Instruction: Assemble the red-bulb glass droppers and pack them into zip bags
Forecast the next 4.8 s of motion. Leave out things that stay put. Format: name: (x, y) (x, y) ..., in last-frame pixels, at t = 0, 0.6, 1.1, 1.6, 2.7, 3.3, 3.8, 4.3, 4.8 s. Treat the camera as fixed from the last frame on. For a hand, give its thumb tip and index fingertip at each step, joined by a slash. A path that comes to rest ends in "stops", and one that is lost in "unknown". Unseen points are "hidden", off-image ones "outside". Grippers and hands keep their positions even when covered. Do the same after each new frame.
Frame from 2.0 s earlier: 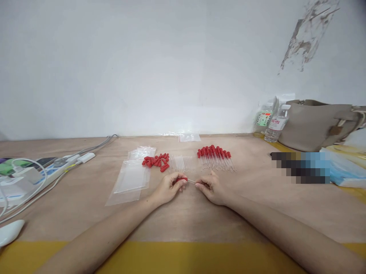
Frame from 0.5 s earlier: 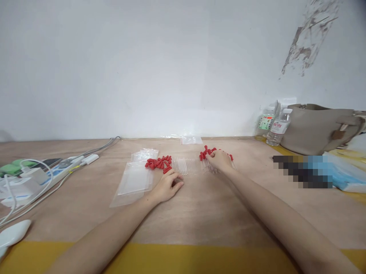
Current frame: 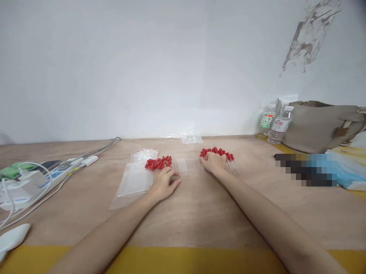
red rubber bulb: hidden hidden (167, 168) (186, 178) (186, 187) (187, 186) (207, 157) hidden hidden
clear glass dropper tube: hidden hidden hidden (198, 180) (197, 186) (196, 185) (210, 164) hidden hidden
left hand: (179, 179)/(179, 177) (170, 172)/(168, 171) (168, 171)/(169, 171) (186, 179)/(186, 181) (192, 189)/(193, 188) (194, 187)/(195, 188) (170, 174)/(169, 168) (168, 170)/(169, 170) (170, 169)/(172, 168)
right hand: (202, 157)/(206, 162) (196, 164)/(198, 168) (205, 163)/(208, 166) (202, 183)/(199, 182) (203, 188)/(199, 188) (199, 185)/(197, 190) (208, 162)/(208, 167) (201, 157)/(206, 162) (194, 163)/(196, 168)

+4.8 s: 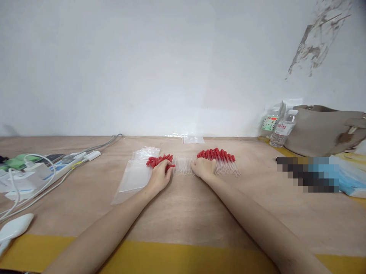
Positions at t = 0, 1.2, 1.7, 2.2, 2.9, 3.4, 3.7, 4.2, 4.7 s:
red rubber bulb: (171, 165) (185, 177) (187, 183) (186, 185) (192, 167) (202, 150) hidden hidden hidden
clear glass dropper tube: hidden (195, 180) (196, 184) (195, 185) (200, 170) (205, 156) hidden hidden hidden
left hand: (171, 167)/(173, 166) (189, 179)/(189, 178) (190, 186)/(192, 186) (191, 187)/(192, 187) (183, 178)/(182, 165) (164, 166)/(165, 165) (164, 165)/(165, 165) (165, 164)/(166, 164) (178, 175)/(183, 172)
right hand: (195, 163)/(197, 167) (200, 184)/(198, 183) (200, 185)/(199, 186) (198, 183)/(198, 187) (203, 172)/(200, 174) (204, 154)/(205, 158) (203, 158)/(207, 158) (198, 165)/(200, 168) (203, 165)/(201, 164)

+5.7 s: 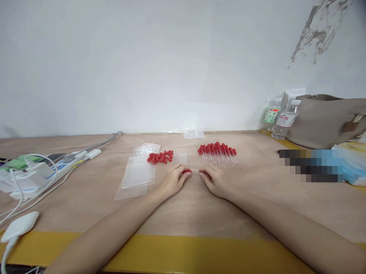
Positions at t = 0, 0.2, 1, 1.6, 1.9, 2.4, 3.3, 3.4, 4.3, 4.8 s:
red rubber bulb: (187, 171) (186, 171) (187, 178) (187, 173) (208, 152) hidden hidden hidden hidden hidden
clear glass dropper tube: (197, 171) (196, 171) (196, 178) (195, 174) (210, 158) hidden hidden hidden hidden hidden
left hand: (190, 172)/(190, 174) (189, 172)/(190, 172) (192, 180)/(192, 181) (192, 179)/(192, 171) (167, 162)/(168, 159) (165, 162)/(163, 156) (177, 159)/(174, 151) (178, 160)/(174, 150) (172, 156)/(173, 156) (177, 158)/(177, 154)
right hand: (203, 174)/(199, 174) (203, 174)/(199, 175) (202, 177)/(201, 181) (199, 176)/(196, 178) (211, 159)/(209, 161) (208, 149)/(212, 154) (199, 159)/(201, 160) (200, 159)/(201, 160) (206, 163)/(209, 167) (207, 166)/(207, 166)

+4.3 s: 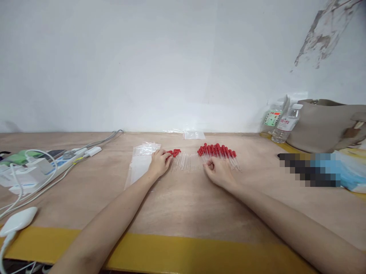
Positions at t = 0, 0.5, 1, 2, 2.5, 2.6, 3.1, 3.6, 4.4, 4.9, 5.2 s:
red rubber bulb: (170, 154) (175, 155) (186, 170) (186, 177) (184, 175) (185, 176) (186, 178) (187, 169) (210, 147) hidden hidden
clear glass dropper tube: (206, 162) (206, 166) (198, 171) (195, 177) (196, 175) (196, 176) (196, 178) (195, 173) (212, 153) hidden hidden
left hand: (172, 156)/(173, 157) (177, 158)/(177, 155) (190, 174)/(185, 170) (192, 180)/(194, 179) (191, 178)/(191, 175) (191, 177)/(192, 176) (194, 180)/(194, 181) (189, 175)/(188, 164) (184, 177)/(185, 177) stops
right hand: (206, 164)/(209, 168) (207, 168)/(206, 168) (202, 174)/(199, 171) (203, 178)/(194, 178) (202, 177)/(199, 177) (201, 177)/(199, 178) (198, 177)/(201, 183) (199, 172)/(198, 177) (211, 152)/(211, 150) (208, 153)/(209, 155) (200, 159)/(203, 162)

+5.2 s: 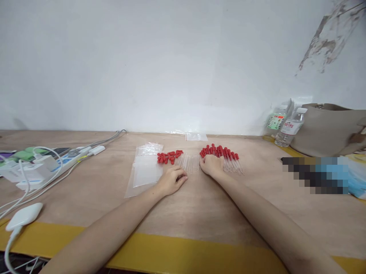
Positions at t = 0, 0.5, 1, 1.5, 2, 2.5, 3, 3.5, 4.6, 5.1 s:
red rubber bulb: hidden hidden (173, 156) (186, 178) (186, 174) (188, 176) (187, 179) (187, 178) hidden hidden
clear glass dropper tube: hidden hidden (208, 162) (207, 169) (196, 175) (197, 177) (197, 180) (195, 179) hidden hidden
left hand: (187, 177)/(187, 178) (174, 157)/(173, 159) (172, 158)/(172, 159) (188, 181)/(192, 179) (189, 176)/(189, 175) (191, 178)/(191, 179) (191, 181)/(192, 183) (192, 181)/(193, 180) (174, 168)/(172, 165) (172, 157)/(170, 158)
right hand: (203, 160)/(205, 164) (203, 157)/(206, 159) (210, 166)/(206, 163) (210, 172)/(206, 170) (203, 178)/(197, 176) (202, 180)/(195, 179) (203, 180)/(199, 181) (197, 180)/(194, 181) (201, 160)/(206, 164) (200, 161)/(203, 165)

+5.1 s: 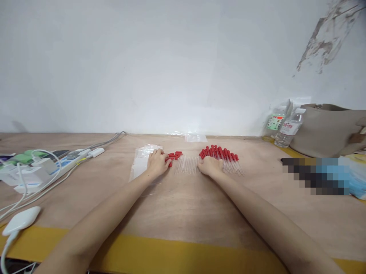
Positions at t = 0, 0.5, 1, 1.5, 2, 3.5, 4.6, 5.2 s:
red rubber bulb: hidden (172, 158) (184, 174) (185, 174) (185, 180) (202, 154) hidden hidden
clear glass dropper tube: hidden (205, 163) (197, 175) (195, 176) (196, 180) hidden hidden hidden
red rubber bulb: hidden hidden hidden (161, 175) (161, 175) (167, 167) (184, 171) (186, 174)
left hand: (171, 159)/(169, 160) (172, 156)/(173, 157) (186, 176)/(185, 176) (188, 176)/(188, 177) (190, 182)/(191, 183) (170, 168)/(169, 170) (185, 173)/(188, 172) (188, 175)/(188, 176)
right hand: (199, 163)/(203, 166) (208, 165)/(205, 161) (203, 176)/(201, 178) (200, 180)/(199, 182) (201, 181)/(198, 183) (201, 157)/(204, 161) (204, 176)/(200, 174) (198, 183)/(200, 185)

